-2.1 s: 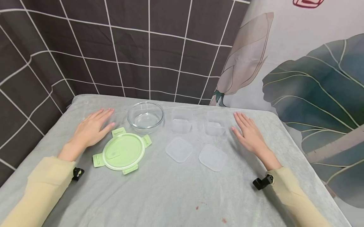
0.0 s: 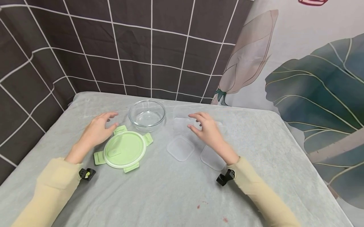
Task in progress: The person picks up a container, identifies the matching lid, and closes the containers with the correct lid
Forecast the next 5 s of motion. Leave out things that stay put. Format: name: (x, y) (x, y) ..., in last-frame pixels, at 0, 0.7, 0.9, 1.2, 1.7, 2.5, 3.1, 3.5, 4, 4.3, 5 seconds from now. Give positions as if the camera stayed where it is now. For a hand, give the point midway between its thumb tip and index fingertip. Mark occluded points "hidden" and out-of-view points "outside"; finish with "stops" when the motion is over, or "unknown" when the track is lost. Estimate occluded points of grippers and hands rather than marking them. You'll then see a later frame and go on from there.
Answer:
round green lid with four locking tabs: (125, 149) (125, 149) (125, 149) (125, 149) (125, 149) (125, 150) (125, 150) (125, 151) (123, 152) (125, 149) (130, 139)
left hand: (118, 118) (112, 122) (108, 125) (104, 131) (101, 142) (99, 152) (98, 155) (98, 156) (95, 157) (98, 153) (103, 142)
right hand: (190, 120) (168, 126) (163, 128) (158, 131) (154, 134) (151, 138) (151, 138) (151, 139) (150, 140) (152, 139) (159, 130)

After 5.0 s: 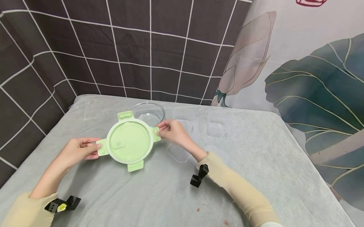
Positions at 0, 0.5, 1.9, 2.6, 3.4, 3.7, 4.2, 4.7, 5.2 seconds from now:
round green lid with four locking tabs: (130, 141) (133, 129) (140, 105) (143, 100) (146, 104) (146, 105) (146, 109) (146, 112) (146, 113)
left hand: (103, 144) (106, 130) (111, 107) (115, 104) (123, 113) (123, 115) (124, 119) (123, 122) (124, 125)
right hand: (158, 132) (163, 121) (171, 100) (173, 98) (172, 99) (171, 102) (169, 105) stops

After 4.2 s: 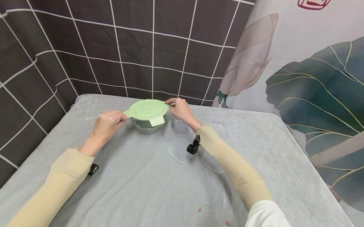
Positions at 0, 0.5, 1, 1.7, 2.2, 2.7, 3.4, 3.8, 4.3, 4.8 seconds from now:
left hand: (126, 119) (125, 122) (126, 125) (131, 120) (147, 113) (151, 114) stops
right hand: (171, 105) (169, 105) (169, 107) (168, 106) (163, 105) (162, 105) (165, 109) stops

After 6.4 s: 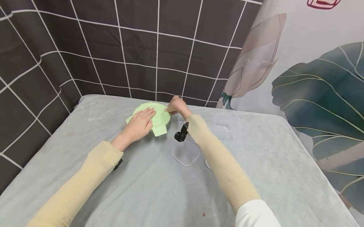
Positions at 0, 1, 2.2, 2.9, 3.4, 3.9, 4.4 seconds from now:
right hand: (169, 111) (168, 109) (153, 103) (150, 106) stops

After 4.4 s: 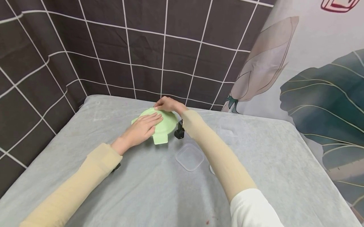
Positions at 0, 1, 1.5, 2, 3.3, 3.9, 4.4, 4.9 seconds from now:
right hand: (156, 108) (156, 108) (156, 108) (156, 108) (160, 104) (164, 116) (164, 132) (163, 138)

